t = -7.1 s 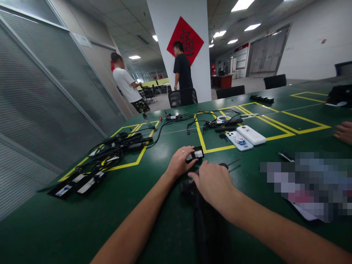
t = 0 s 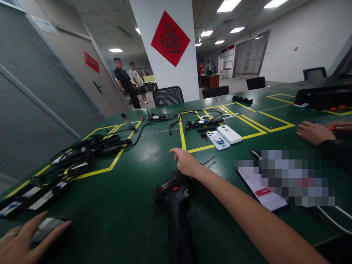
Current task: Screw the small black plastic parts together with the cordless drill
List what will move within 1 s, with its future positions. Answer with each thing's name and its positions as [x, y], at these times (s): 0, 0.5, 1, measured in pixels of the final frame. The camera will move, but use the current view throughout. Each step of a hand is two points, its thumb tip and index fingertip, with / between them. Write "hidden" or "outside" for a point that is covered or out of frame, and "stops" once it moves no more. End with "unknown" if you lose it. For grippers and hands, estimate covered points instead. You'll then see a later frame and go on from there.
right hand: [181, 161]/[169, 153] [161, 167]/[154, 154] [162, 174]/[156, 155]

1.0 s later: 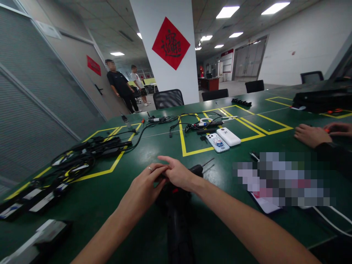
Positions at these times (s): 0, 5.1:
right hand: [162, 176]/[157, 157] [172, 166]/[165, 167]

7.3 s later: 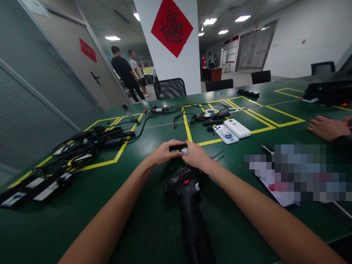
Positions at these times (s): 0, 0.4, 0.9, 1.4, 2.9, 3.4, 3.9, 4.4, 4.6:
black and red cordless drill: [187, 186] [187, 186] [186, 183] [194, 188] [235, 177] [234, 180] [228, 181] [222, 176] [222, 175]
right hand: [183, 154]/[185, 145] [187, 165]/[193, 152] [179, 218]/[191, 176] [202, 214]/[209, 181] [218, 202]/[208, 202] [222, 202]/[213, 194] [213, 207]/[207, 193] [211, 200]/[207, 193] [211, 199]/[210, 193]

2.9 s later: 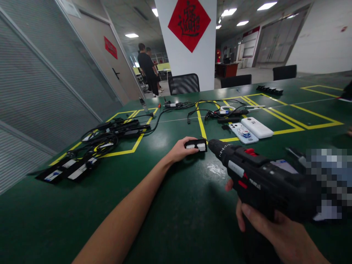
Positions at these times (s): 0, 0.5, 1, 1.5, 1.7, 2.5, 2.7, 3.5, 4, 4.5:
black and red cordless drill: [259, 180] [256, 183] [250, 182] [243, 176] [244, 175] [247, 175] [247, 176] [246, 177] stops
right hand: [242, 203]/[229, 202] [245, 205]/[233, 194] [236, 208]/[227, 192] [233, 201]/[227, 192] [234, 200]/[230, 193] [239, 204]/[235, 204] [239, 205]/[232, 201] [240, 205]/[231, 196] [238, 207]/[231, 203] [237, 208]/[231, 201]

